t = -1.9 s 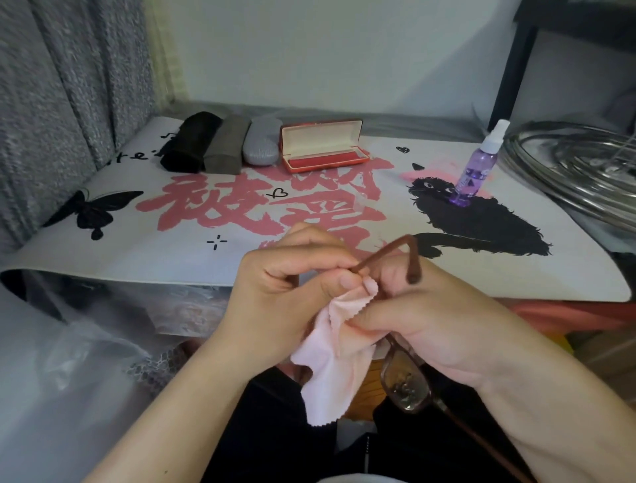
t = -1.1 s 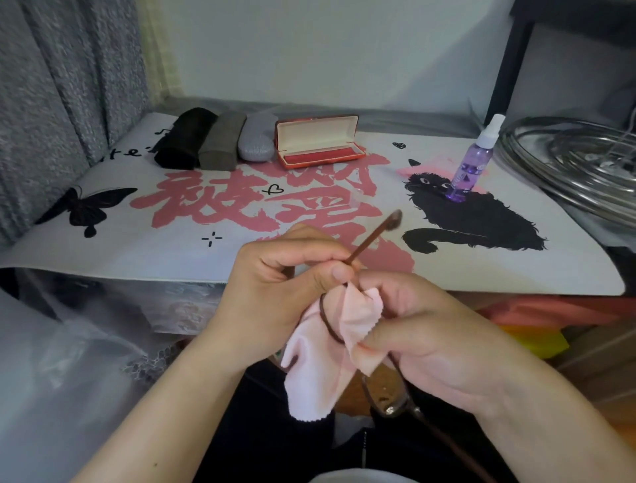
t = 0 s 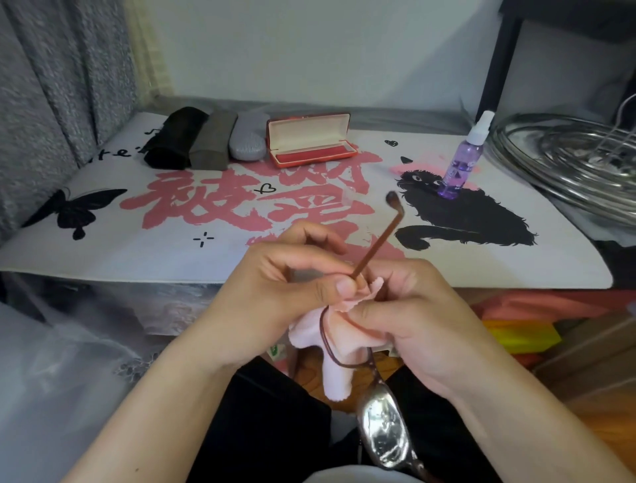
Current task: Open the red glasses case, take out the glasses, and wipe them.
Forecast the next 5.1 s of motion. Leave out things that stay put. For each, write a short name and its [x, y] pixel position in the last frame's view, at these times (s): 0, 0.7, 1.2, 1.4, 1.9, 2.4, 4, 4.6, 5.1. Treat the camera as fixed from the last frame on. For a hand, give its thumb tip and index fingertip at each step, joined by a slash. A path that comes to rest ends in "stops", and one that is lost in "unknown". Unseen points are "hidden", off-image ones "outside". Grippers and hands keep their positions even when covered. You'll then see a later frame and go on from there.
brown-framed glasses: [374, 368] [385, 374] [369, 359] [391, 374] [362, 290] [346, 291] [355, 308] [359, 326] hidden
pink cleaning cloth: [340, 337] [343, 358] [353, 359] [341, 365] [409, 266] [344, 360] [350, 379] [347, 347] hidden
left hand: [353, 293]/[362, 278] [369, 279]/[368, 284] [356, 264]/[362, 266] [360, 275]/[363, 276] [313, 236]/[322, 231] [296, 226]/[301, 213] [312, 233]/[319, 219] [321, 246]/[334, 236] unknown
right hand: [338, 304]/[341, 312] [355, 352]/[339, 345] [361, 341]/[334, 335] [350, 351]/[340, 340] [417, 256]/[398, 247] [365, 368]/[335, 351] [360, 346]/[361, 370] [365, 348]/[358, 363] unknown

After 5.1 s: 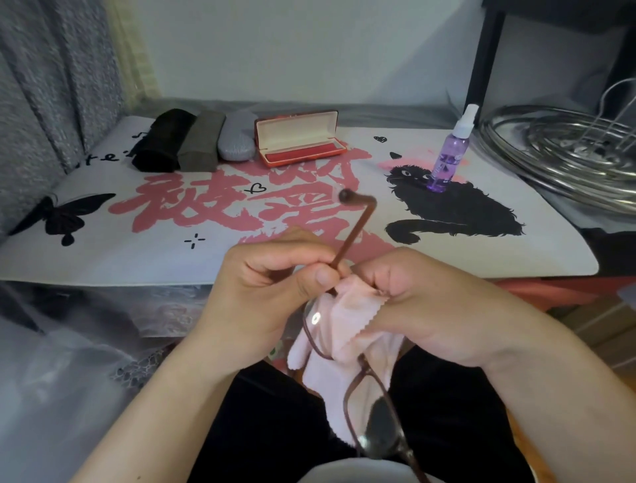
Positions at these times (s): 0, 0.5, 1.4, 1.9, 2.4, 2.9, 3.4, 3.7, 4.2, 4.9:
brown-framed glasses: hidden hidden hidden [389, 336] [384, 332] [383, 380] [390, 394] [381, 337] [352, 285] [338, 274]
pink cleaning cloth: hidden hidden hidden [423, 252] [343, 316] [349, 349] [346, 362] [343, 327] [414, 261] [358, 306]

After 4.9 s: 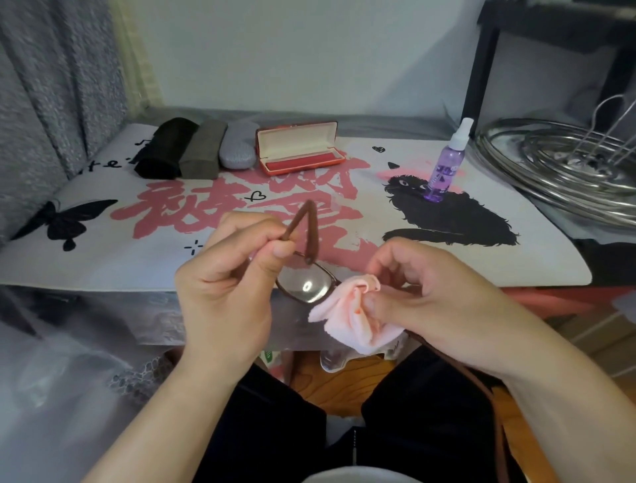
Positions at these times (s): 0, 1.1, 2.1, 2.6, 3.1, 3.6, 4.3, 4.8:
brown-framed glasses: [336, 283] [335, 294] [324, 296] [323, 296] [328, 308] [327, 311] [359, 370] [353, 395]
pink cleaning cloth: [355, 314] [357, 338] [346, 333] [342, 325] [343, 330] [349, 345] [347, 330] [355, 321]
left hand: [288, 231]/[299, 223] [280, 224]/[290, 211] [282, 226]/[287, 211] [300, 234]/[304, 228] [289, 246]/[297, 233] [287, 239]/[295, 232] [335, 280]/[345, 272] [344, 284]/[355, 276]
right hand: [360, 302]/[362, 291] [351, 360]/[341, 334] [351, 360]/[328, 341] [327, 334]/[312, 329] [338, 348]/[326, 345] [350, 367]/[329, 362] [343, 349]/[316, 292] unknown

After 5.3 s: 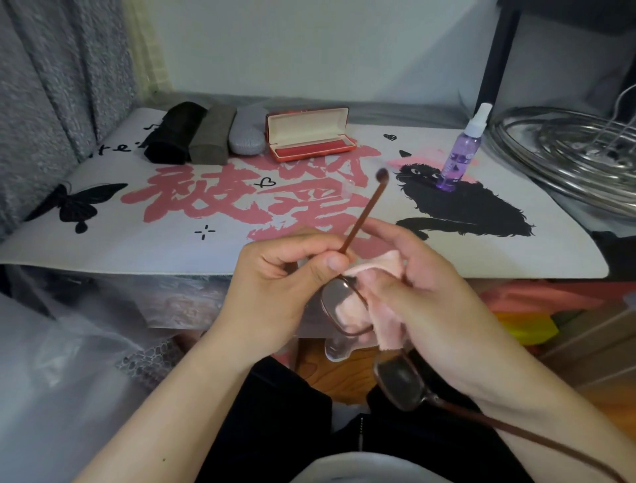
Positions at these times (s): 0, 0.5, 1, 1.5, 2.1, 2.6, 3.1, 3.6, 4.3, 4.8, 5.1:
brown-framed glasses: [376, 339] [364, 351] [320, 275] [150, 170] [104, 146] [122, 181] [137, 160] stops
pink cleaning cloth: [376, 299] [378, 326] [402, 258] [290, 183] [216, 179] [236, 175] [310, 167] [344, 170] [320, 173] [306, 171] [315, 159]
left hand: [347, 254]/[358, 252] [354, 260]/[363, 262] [273, 214]/[282, 199] [60, 140]/[56, 129] [14, 117]/[18, 111] [114, 214]/[116, 209] [182, 180]/[180, 144] [303, 154]/[311, 133] [311, 188]/[323, 140] [275, 110]/[281, 98] [263, 120]/[257, 101]
right hand: [359, 272]/[354, 218] [349, 321]/[332, 289] [383, 246]/[377, 230] [295, 194]/[281, 182] [295, 155]/[272, 149] [259, 170]/[255, 165] [317, 128]/[322, 138] [358, 136]/[375, 141] [343, 161]/[336, 140] [361, 167]/[358, 165] [368, 122]/[387, 132]

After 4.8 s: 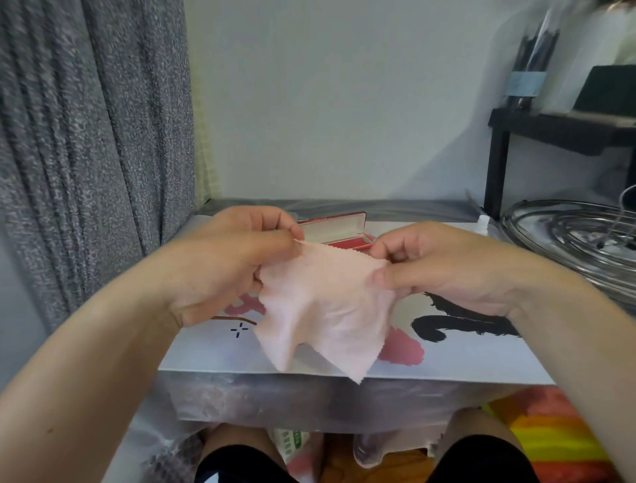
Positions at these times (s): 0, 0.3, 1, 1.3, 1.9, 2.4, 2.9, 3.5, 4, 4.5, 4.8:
pink cleaning cloth: [323, 304] [330, 295] [344, 345] [334, 306] [333, 303] [327, 330] [324, 331] [330, 326] [338, 322] [339, 322] [340, 316]
left hand: [301, 253]/[306, 246] [292, 257]/[288, 241] [335, 267]/[321, 265] [302, 265]/[297, 259] [301, 263]/[301, 264] [288, 314]/[297, 307] [263, 314]/[291, 326] [313, 299]/[307, 299] [305, 316]/[309, 314] [312, 315]/[305, 310] [313, 306]/[305, 303]
right hand: [370, 287]/[367, 288] [372, 260]/[388, 267] [382, 322]/[361, 313] [395, 279]/[392, 286] [370, 258]/[372, 266] [371, 333]/[361, 335] [370, 369]/[364, 361] [372, 307]/[373, 309] [381, 326]/[372, 323] [383, 303]/[382, 307] [375, 320]/[382, 320]

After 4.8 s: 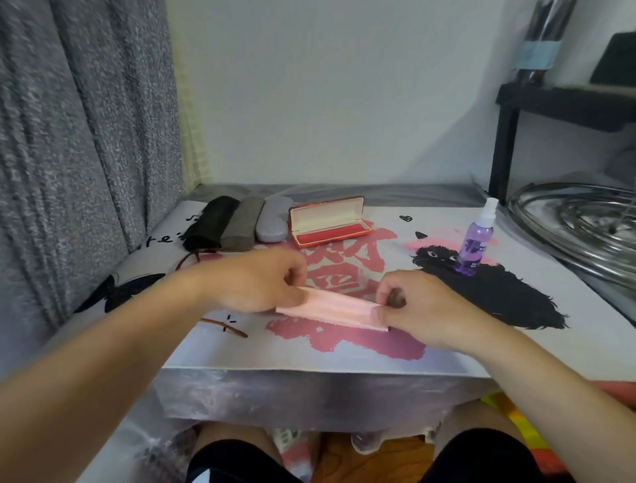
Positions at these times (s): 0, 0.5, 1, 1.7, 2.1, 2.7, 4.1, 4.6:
brown-framed glasses: [189, 259] [189, 259] [189, 259] [189, 259] [189, 259] [195, 277] [336, 199] [338, 204]
pink cleaning cloth: [335, 309] [337, 224] [339, 226] [337, 221] hidden hidden hidden hidden
left hand: [306, 297]/[297, 294] [306, 228]/[299, 218] [302, 220]/[305, 221] [295, 220]/[301, 230] [155, 274]/[188, 268] [195, 308]/[196, 296] [306, 200]/[317, 185] [309, 195]/[318, 189]
right hand: [373, 312]/[380, 312] [361, 211]/[362, 212] [364, 220]/[364, 222] [377, 219]/[364, 220] [359, 208]/[350, 208] [356, 211]/[346, 212] [364, 185]/[361, 180] [348, 207]/[342, 196]

